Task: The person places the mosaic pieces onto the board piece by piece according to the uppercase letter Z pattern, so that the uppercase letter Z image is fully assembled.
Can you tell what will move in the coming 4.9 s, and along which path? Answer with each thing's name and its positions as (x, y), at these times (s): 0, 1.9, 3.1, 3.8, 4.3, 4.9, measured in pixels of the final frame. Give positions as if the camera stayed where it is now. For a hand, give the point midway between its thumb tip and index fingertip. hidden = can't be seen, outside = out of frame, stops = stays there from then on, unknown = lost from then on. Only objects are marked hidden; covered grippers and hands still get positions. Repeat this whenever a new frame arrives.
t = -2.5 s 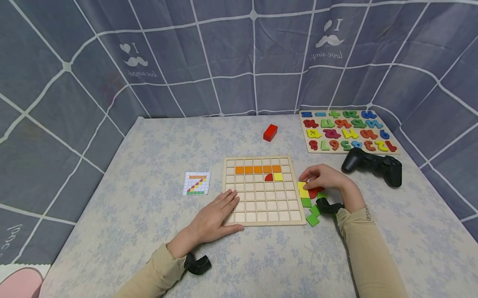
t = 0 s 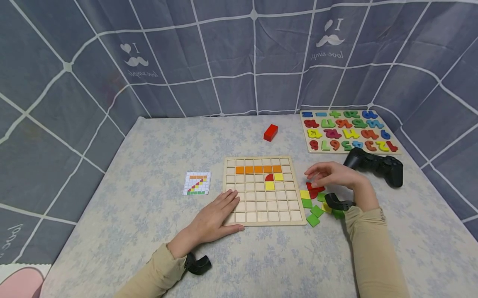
red quarter-circle tile: (320, 189) (320, 187) (321, 185) (272, 179) (260, 188) (261, 187)
right hand: (307, 180) (317, 186) (317, 187) (268, 180) (257, 186) (276, 177)

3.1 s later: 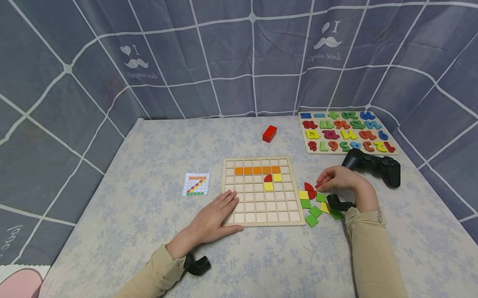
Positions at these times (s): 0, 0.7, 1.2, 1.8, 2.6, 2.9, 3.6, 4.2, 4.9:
red quarter-circle tile: (319, 185) (271, 179) (259, 188) stops
yellow square tile: (303, 195) (303, 195) (303, 195) (303, 195) (303, 195) (303, 195) (303, 194) (304, 195) (272, 191)
right hand: (316, 187) (267, 180) (256, 186) (275, 177) (297, 185) (299, 188) (300, 193) (303, 195) (270, 190)

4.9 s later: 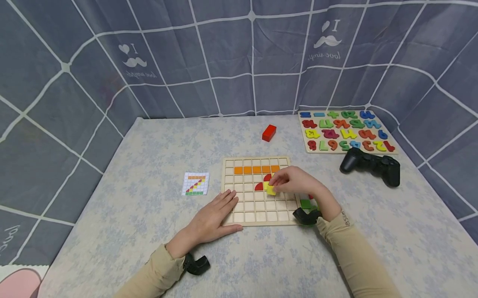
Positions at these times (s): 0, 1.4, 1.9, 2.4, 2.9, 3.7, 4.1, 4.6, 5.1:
yellow square tile: (271, 190) (259, 196) stops
red quarter-circle tile: (308, 187) (308, 187) (308, 187) (308, 186) (307, 185) (301, 179) (270, 177) (249, 196) (249, 197)
right hand: (270, 189) (298, 179) (303, 180) (302, 182) (301, 184) (297, 178) (266, 181) (244, 193) (249, 188)

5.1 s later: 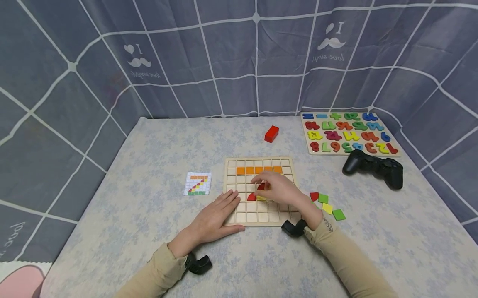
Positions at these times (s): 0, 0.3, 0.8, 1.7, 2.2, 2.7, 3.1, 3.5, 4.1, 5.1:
yellow square tile: (328, 209) (328, 209) (328, 209) (328, 209) (327, 207) (327, 203) (328, 203) (318, 201) (257, 203) (251, 207)
right hand: (251, 188) (270, 181) (302, 178) (321, 207) (323, 207) (323, 203) (323, 204) (315, 201) (257, 202) (287, 189)

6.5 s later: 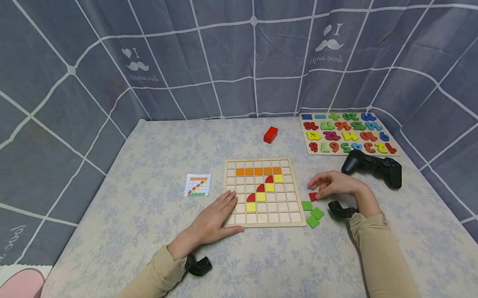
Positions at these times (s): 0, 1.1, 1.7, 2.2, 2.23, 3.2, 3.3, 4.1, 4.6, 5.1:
red quarter-circle tile: (313, 196) (308, 191) (275, 192) (240, 206) stops
right hand: (311, 192) (304, 191) (271, 191) (237, 204) (237, 205) (266, 195) (274, 193) (311, 185) (315, 190) (316, 194)

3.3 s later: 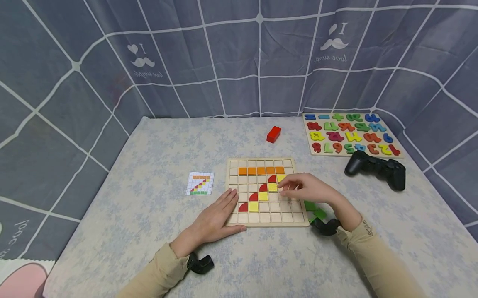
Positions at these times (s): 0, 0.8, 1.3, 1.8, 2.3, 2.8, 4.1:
green square tile: (325, 196) (325, 196) (325, 196) (324, 195) (324, 195) (299, 196) (243, 218)
right hand: (277, 193) (315, 186) (318, 191) (319, 194) (319, 196) (298, 197) (250, 211)

